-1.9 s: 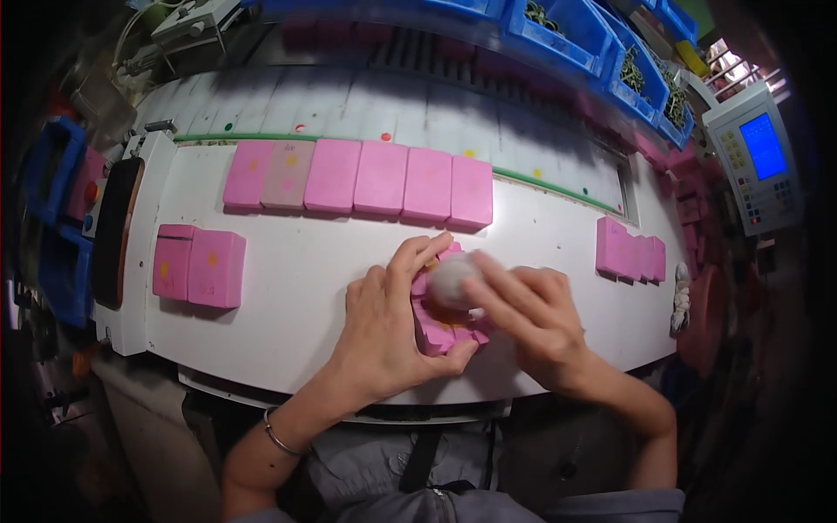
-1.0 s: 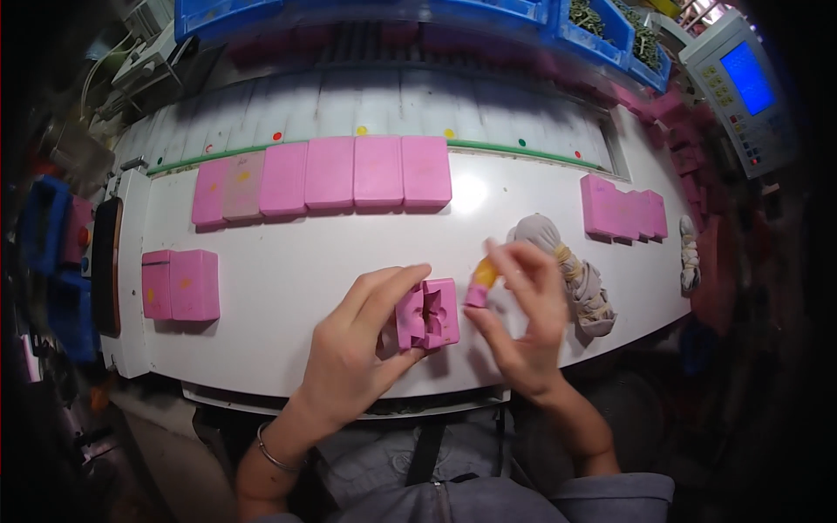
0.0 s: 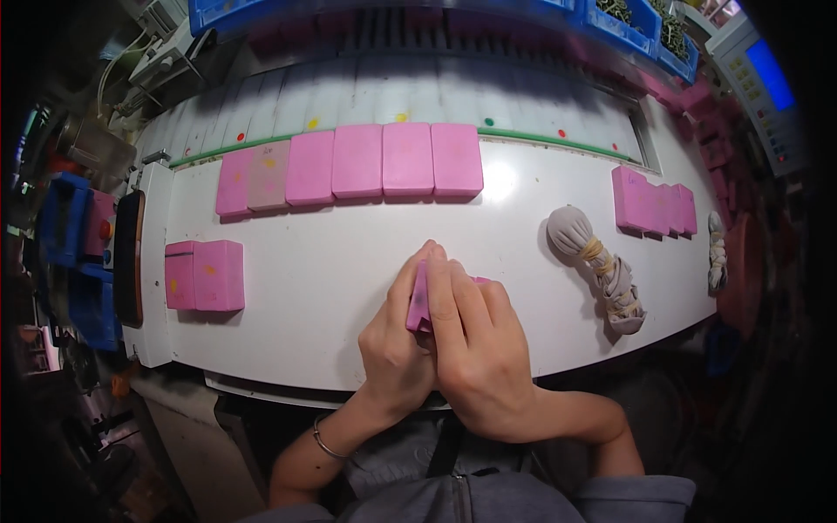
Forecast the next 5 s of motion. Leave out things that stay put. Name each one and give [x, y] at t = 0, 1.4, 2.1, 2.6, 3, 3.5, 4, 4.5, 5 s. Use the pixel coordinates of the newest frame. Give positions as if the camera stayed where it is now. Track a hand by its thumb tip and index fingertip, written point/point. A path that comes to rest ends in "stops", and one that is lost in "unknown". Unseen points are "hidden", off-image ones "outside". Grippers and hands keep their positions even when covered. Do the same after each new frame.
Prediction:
pink rubber mold: [429, 298] [164, 102] [149, 110] hidden hidden hidden hidden hidden hidden
pink rubber mold with yellow mark: [218, 276] [218, 276] [322, 290] [405, 303] [393, 291] [374, 298] [384, 284] stops
large yellow and pink mold core: hidden hidden hidden hidden [389, 291] [396, 307] [455, 354] stops
small yellow and pink core plug: hidden hidden hidden hidden hidden hidden [475, 340] [483, 346] [492, 352]
green wax ring: hidden hidden hidden hidden [392, 292] [397, 298] [453, 352] [471, 352] [473, 354]
left hand: [456, 307]/[423, 248] [183, 113]/[166, 109] [350, 326]/[317, 246] [403, 328]/[398, 252] [407, 325]/[379, 248] [390, 334]/[363, 256] [437, 404]/[430, 358] [452, 369]/[453, 339] [459, 372]/[461, 337]
right hand: [434, 323]/[438, 247] [412, 260]/[399, 226] [383, 323]/[396, 288] [401, 337]/[408, 311] [433, 295]/[420, 238] [417, 326]/[387, 258] [434, 388]/[448, 333] [489, 336]/[488, 344] [501, 337]/[500, 348]

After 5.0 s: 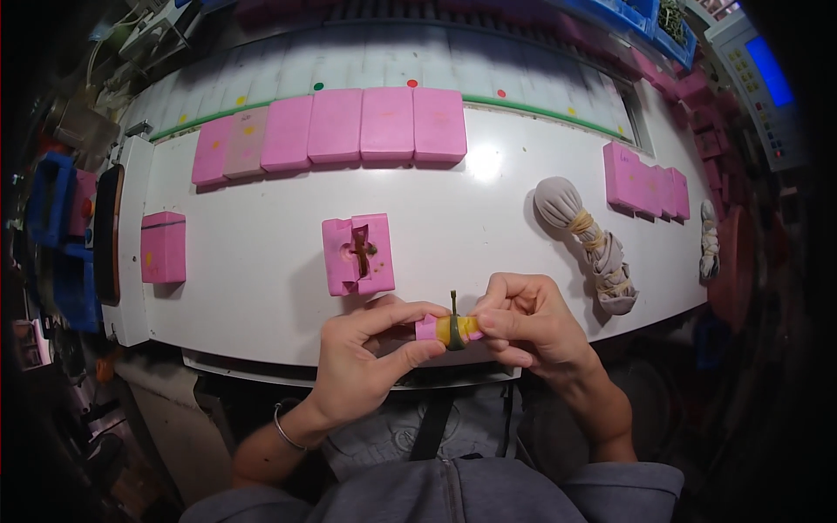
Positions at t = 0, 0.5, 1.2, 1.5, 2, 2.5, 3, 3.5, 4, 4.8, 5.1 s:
large yellow and pink mold core: [441, 331] [435, 333] [464, 358] [483, 373] [400, 374] [391, 354] [386, 371] [399, 368] [407, 350] [382, 363] [394, 355]
small yellow and pink core plug: [475, 327] [499, 319] [494, 265] stops
green wax ring: [454, 329] [445, 333] [484, 347] [499, 369] [526, 333] [433, 344] [441, 356] [437, 339] [441, 298] [527, 176] outside
left hand: [439, 348]/[441, 311] [431, 348]/[437, 312] [454, 369]/[471, 335] [461, 386]/[481, 359] [401, 374]/[390, 350] [439, 346]/[455, 316] [452, 376]/[456, 324] [452, 360]/[434, 295] [443, 319]/[432, 295] [405, 329]/[409, 316] [419, 325]/[422, 315]
right hand: [484, 311]/[484, 323] [502, 316]/[513, 310] [470, 373]/[476, 348] [475, 385]/[491, 354] [512, 356]/[528, 337] [445, 359]/[445, 326] [474, 359]/[478, 338] [463, 364]/[470, 366] [566, 224]/[557, 221] [541, 182]/[543, 169] outside

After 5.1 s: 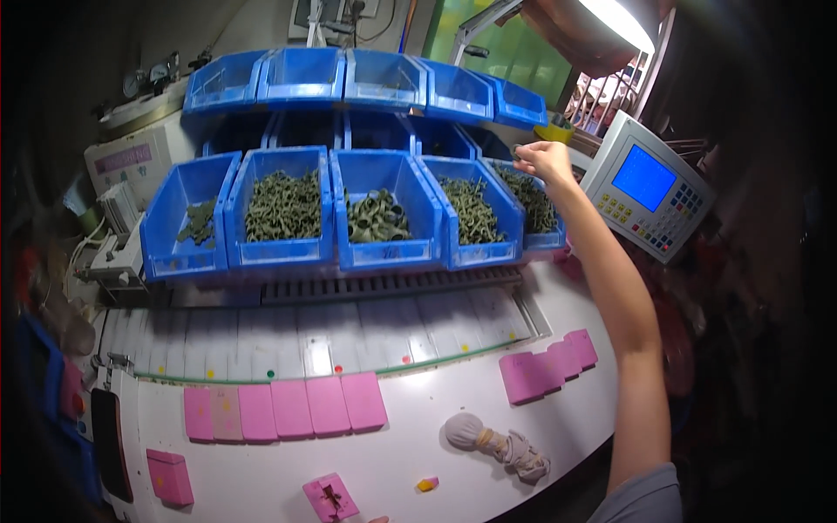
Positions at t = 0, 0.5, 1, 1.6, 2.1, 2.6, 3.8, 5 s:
grey cloth powder pouch: [493, 445] [493, 445] [493, 445] [493, 445] [493, 445] [493, 445] [493, 445] [369, 483]
pink rubber mold with yellow mark: [331, 498] [331, 498] [331, 498] [331, 498] [331, 498] [331, 498] [358, 492] [353, 485]
large yellow and pink mold core: outside outside [392, 518] [413, 522] [437, 507] [468, 425] [407, 489] [407, 489]
small yellow and pink core plug: [426, 484] [426, 484] [423, 504] [427, 518] [428, 496] hidden hidden hidden
left hand: outside/[381, 522] outside/[388, 510] outside/[382, 504] outside/[408, 509] [421, 508]/[426, 492] outside/[384, 519] [384, 501]/[356, 477] [385, 506]/[332, 440]
right hand: [517, 150]/[519, 152] [461, 418]/[447, 406] [432, 508]/[429, 495] [442, 522]/[432, 506] outside/[427, 481] [466, 439]/[470, 406] [341, 446]/[350, 440] [408, 492]/[360, 477]

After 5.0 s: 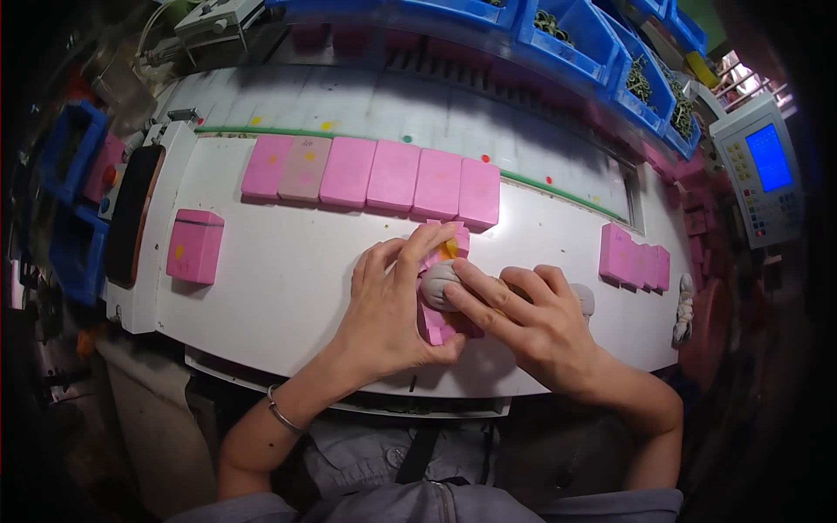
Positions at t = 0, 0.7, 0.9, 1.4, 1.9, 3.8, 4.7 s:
grey cloth powder pouch: [471, 289] [486, 253] [553, 282] [571, 308] stops
pink rubber mold with yellow mark: [442, 290] [444, 295] [451, 287] [451, 292] [458, 308] [430, 304] [221, 73]
large yellow and pink mold core: [504, 314] [504, 314] [504, 314] [494, 328] [521, 314] hidden hidden
left hand: [451, 335]/[443, 225] [455, 327]/[427, 226] [463, 329]/[441, 228] [458, 323]/[465, 248] [450, 337]/[467, 270] [417, 315]/[440, 282] [232, 77]/[211, 74]
right hand: [494, 322]/[458, 280] [517, 304]/[488, 232] [568, 322]/[557, 267] [494, 347]/[482, 310] [491, 338]/[520, 277] [446, 332]/[454, 284] [436, 280]/[429, 255]

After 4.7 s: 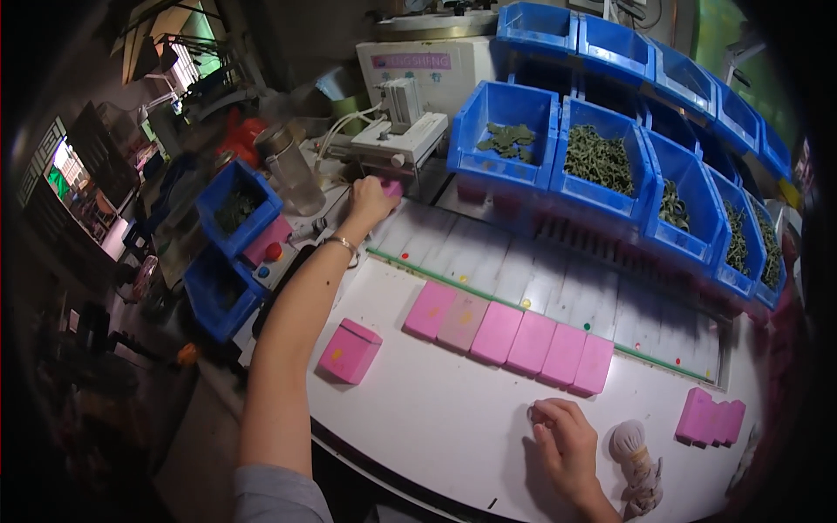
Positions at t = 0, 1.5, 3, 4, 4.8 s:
tall pink rubber mold: [351, 350] [519, 453] [537, 466] [528, 455] [528, 455]
black rubber band: [358, 336] [539, 442] [591, 411] stops
left hand: [400, 201]/[381, 190] [514, 477]/[519, 400] [511, 476]/[556, 432] [504, 478]/[523, 418] [509, 477]/[525, 420]
right hand: [539, 427]/[540, 407] [556, 451]/[561, 450] [518, 488]/[532, 469] [534, 481]/[557, 432] [529, 476]/[554, 435]

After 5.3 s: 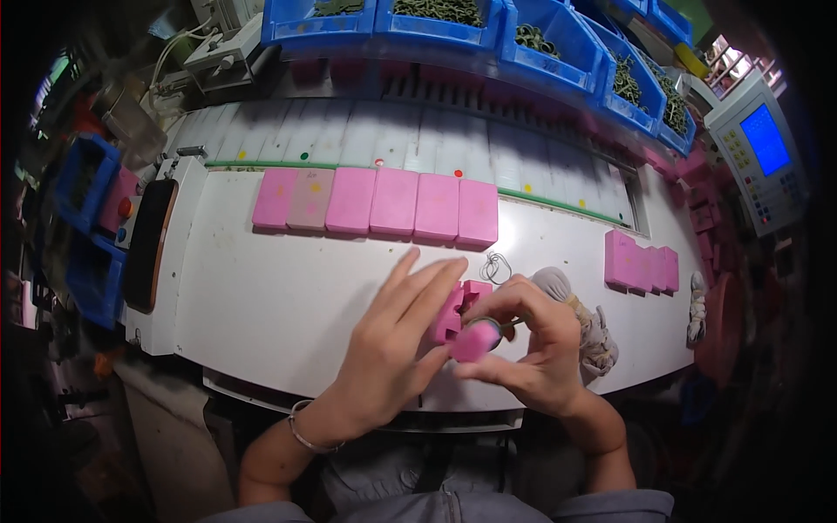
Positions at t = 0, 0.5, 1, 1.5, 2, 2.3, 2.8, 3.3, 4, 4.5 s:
large purple and pink mold core: [473, 340] [449, 359] [479, 370] [489, 394] [486, 371] [447, 338] [425, 391] [409, 394] [421, 410] [411, 378]
small purple and pink core plug: hidden [511, 365] hidden hidden hidden [515, 344] stops
large green wax ring: [490, 328] [469, 366] [499, 369] [514, 388] [515, 366] [501, 382] [481, 374] [476, 379] [480, 396] [474, 360]
left hand: [456, 346]/[466, 266] [444, 375]/[454, 333] [468, 388]/[477, 349] [476, 416]/[486, 377] [479, 387]/[481, 348] [448, 353]/[430, 321] [477, 389]/[480, 353] [469, 393]/[475, 352] [487, 414]/[483, 372] [465, 368]/[475, 320]
right hand: [450, 367]/[469, 312] [508, 367]/[498, 356] [491, 376]/[496, 336] [495, 405]/[507, 372] [495, 383]/[503, 355] [503, 385]/[513, 353] [469, 389]/[495, 350] [507, 384]/[508, 372] [504, 367]/[525, 415] [482, 410]/[478, 408]

